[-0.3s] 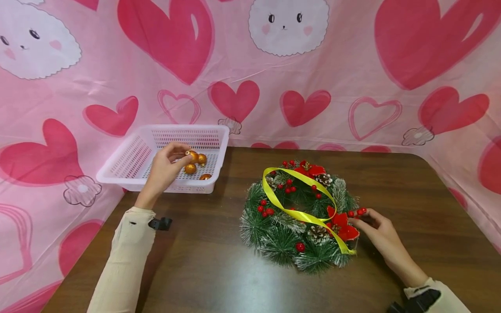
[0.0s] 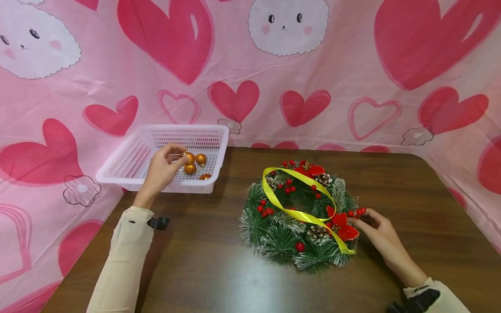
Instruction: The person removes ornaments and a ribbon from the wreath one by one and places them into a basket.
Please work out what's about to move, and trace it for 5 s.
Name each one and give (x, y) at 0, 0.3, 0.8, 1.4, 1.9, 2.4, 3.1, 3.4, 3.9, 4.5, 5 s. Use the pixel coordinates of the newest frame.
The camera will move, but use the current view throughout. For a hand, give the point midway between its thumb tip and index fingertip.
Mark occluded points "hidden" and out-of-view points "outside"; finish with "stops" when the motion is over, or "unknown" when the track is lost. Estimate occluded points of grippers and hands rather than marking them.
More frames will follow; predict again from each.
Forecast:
shiny orange ball ornament: (189, 158) (186, 161) (184, 166) hidden hidden (167, 168) stops
left hand: (185, 154) (182, 156) (181, 162) (183, 165) (187, 160) (203, 162) (232, 172) (251, 181) (271, 194) (292, 207) (292, 211)
right hand: (353, 220) (354, 220) (354, 220) (354, 221) (354, 221) (354, 220) (364, 199) (349, 189) (330, 186) (319, 187) (322, 193)

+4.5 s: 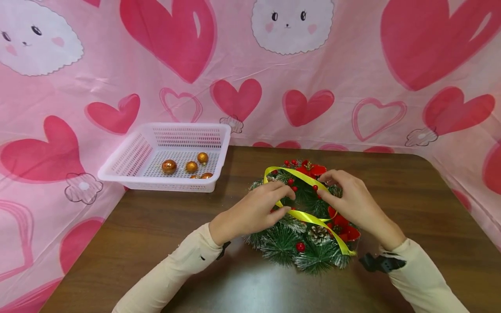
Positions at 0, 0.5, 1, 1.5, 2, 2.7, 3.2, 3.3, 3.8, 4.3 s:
yellow satin ribbon: (297, 173) (297, 173) (298, 173) (298, 174) (299, 175) (298, 177) (293, 169) (293, 168) (278, 163) (260, 156)
left hand: (293, 207) (294, 212) (290, 213) (283, 206) (277, 198) (269, 180) (258, 172) (255, 171) (241, 164) (224, 156)
right hand: (321, 188) (324, 193) (331, 195) (327, 193) (329, 188) (342, 169) (340, 156) (337, 155) (319, 149) (291, 140)

